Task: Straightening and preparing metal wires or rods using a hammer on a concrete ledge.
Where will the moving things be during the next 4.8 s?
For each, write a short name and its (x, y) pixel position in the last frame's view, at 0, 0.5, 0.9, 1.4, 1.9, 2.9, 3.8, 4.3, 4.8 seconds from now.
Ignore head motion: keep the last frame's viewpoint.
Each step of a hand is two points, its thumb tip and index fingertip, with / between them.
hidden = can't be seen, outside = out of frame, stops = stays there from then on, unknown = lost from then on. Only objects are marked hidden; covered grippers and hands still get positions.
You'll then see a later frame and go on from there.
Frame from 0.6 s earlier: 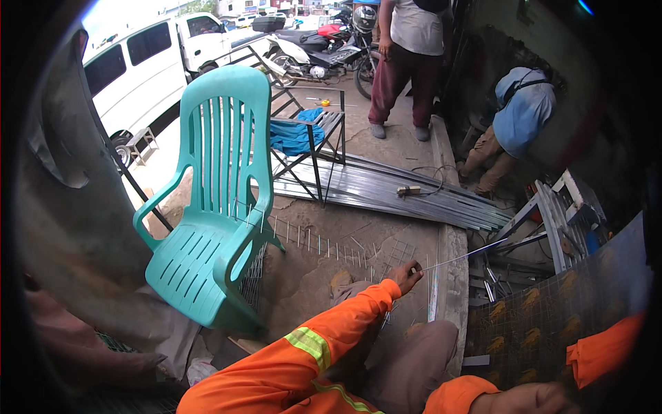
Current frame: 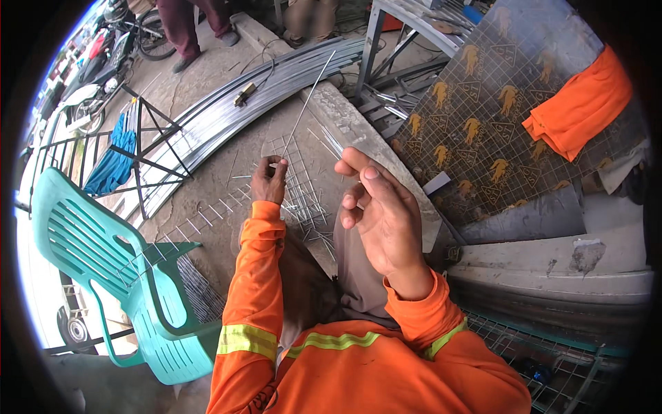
thin metal rod: (303, 112) (306, 112) (305, 114) (302, 117) (311, 107) (316, 127) (231, 136) (207, 138) (268, 131)
T-shaped steel hammer: hidden hidden hidden hidden hidden (461, 15) (327, 154) (435, 150) (439, 165)
left hand: (284, 160)/(281, 162) (286, 159)/(282, 163) (286, 160)/(282, 164) (282, 163)/(278, 165) (287, 145)/(282, 147) (303, 142)/(298, 143) (229, 163)/(224, 166) (213, 171)/(226, 166) (262, 151)/(277, 148)
right hand: (374, 172)/(350, 156) (378, 175)/(352, 152) (367, 186)/(350, 153) (354, 190)/(336, 191) (405, 86)/(407, 85) outside (337, 203)/(336, 210) (423, 170)/(418, 190) (423, 189)/(421, 205)

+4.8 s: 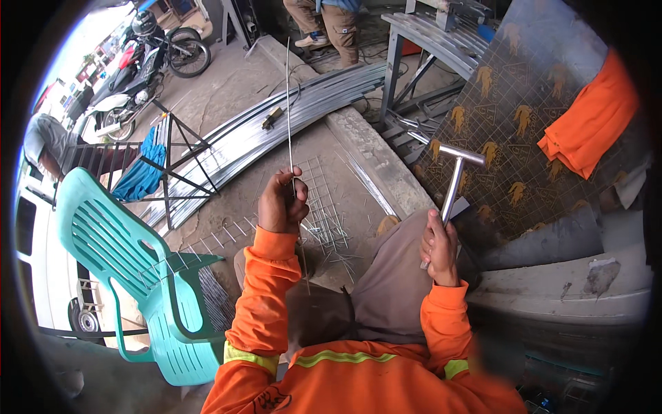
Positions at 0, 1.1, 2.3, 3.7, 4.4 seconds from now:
thin metal rod: (291, 155) (380, 201) (384, 201) (380, 204) (379, 180)
T-shaped steel hammer: (452, 189) (429, 196) (420, 182) (419, 191) (415, 203)
left hand: (285, 173)/(298, 171) (362, 211)/(359, 221) (366, 211)/(360, 220) (368, 211)/(361, 220) (378, 171)/(383, 171)
right hand: (436, 213)/(434, 229) (429, 208)/(432, 221) (420, 192)/(424, 200) (421, 200)/(428, 207) (418, 211)/(421, 221)

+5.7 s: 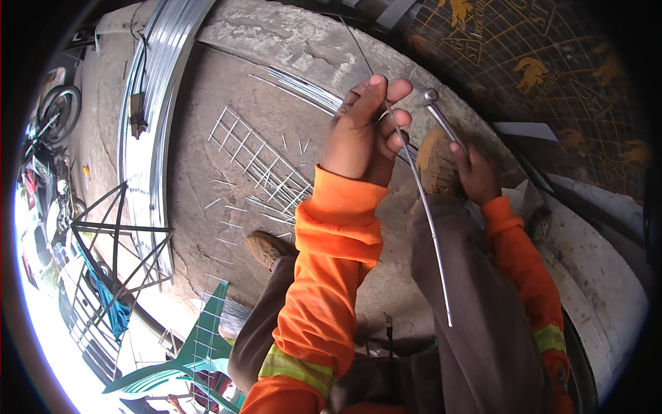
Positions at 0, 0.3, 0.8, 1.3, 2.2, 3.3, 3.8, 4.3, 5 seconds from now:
thin metal rod: (395, 124) (388, 132) (391, 144) (390, 145) (388, 144) (379, 100) (361, 82) (363, 81) (352, 97)
T-shaped steel hammer: (446, 124) (456, 123) (488, 119) (465, 111) (445, 132) stops
left hand: (375, 85)/(385, 84) (366, 181)/(365, 181) (362, 192)/(361, 194) (362, 191)/(361, 193) (359, 191)/(357, 193) (351, 81)/(364, 75) (312, 46)/(329, 40) (311, 40)/(327, 37) (345, 89)/(339, 77)
right hand: (455, 147)/(459, 154) (462, 148)/(463, 155) (485, 141)/(485, 139) (474, 134)/(480, 144) (455, 154)/(464, 156) stops

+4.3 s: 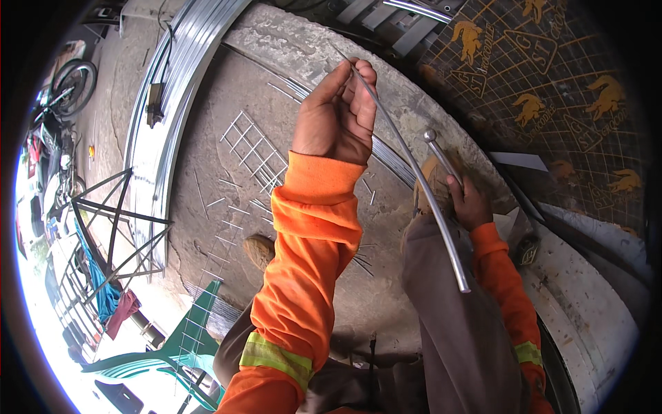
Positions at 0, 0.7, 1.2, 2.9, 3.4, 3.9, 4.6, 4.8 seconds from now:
thin metal rod: (381, 108) (367, 120) (386, 99) (405, 134) (409, 131) (408, 132) (416, 126) (411, 126)
T-shaped steel hammer: (444, 159) (444, 160) (443, 159) (455, 150) (447, 148) (447, 122) (457, 143) (453, 136)
left hand: (340, 66)/(355, 65) (362, 111)/(357, 100) (387, 109)/(377, 99) (395, 184)/(394, 184) (396, 183)/(395, 188) (393, 190)/(393, 190) (401, 189)/(404, 197) (397, 186)/(398, 194)
right hand: (451, 180)/(457, 183) (451, 181)/(457, 184) (450, 180)/(455, 185) (461, 172)/(459, 166) (453, 168)/(460, 169) (457, 146)/(468, 152) (463, 164)/(469, 171) (461, 161)/(470, 170)

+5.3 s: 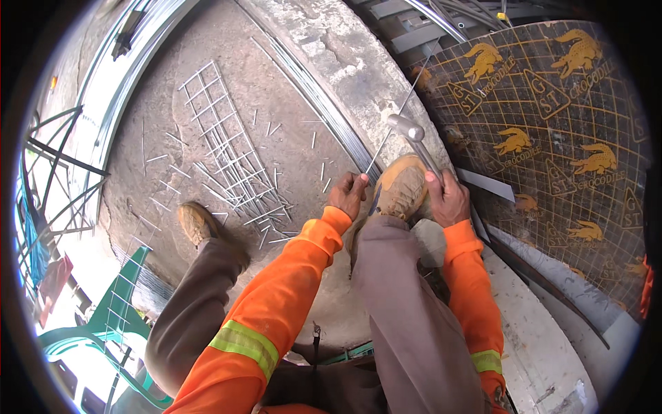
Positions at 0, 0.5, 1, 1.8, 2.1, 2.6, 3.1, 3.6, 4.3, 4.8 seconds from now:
thin metal rod: (393, 126) (398, 123) (353, 118) (397, 117) (386, 138) (386, 131) (390, 126) (383, 123) (131, 201) hidden
T-shaped steel hammer: (424, 155) (425, 158) (421, 156) (412, 155) (411, 151) (435, 158) (415, 162) (420, 134) (421, 118) hidden
left hand: (366, 176)/(363, 189) (375, 168)/(374, 181) (353, 158)/(359, 156) (386, 88)/(405, 87) (374, 162)/(382, 159) (363, 177)/(367, 171) (364, 176)/(368, 170) (357, 179)/(360, 171) (182, 266)/(186, 242) (114, 329)/(107, 299)
right hand: (430, 176)/(439, 185) (433, 178)/(441, 183) (425, 178)/(426, 182) (418, 174)/(417, 176) (416, 173)/(416, 183) (433, 181)/(432, 186) (418, 181)/(428, 188) (424, 158)/(432, 166) (426, 125)/(429, 131) outside/(513, 377)

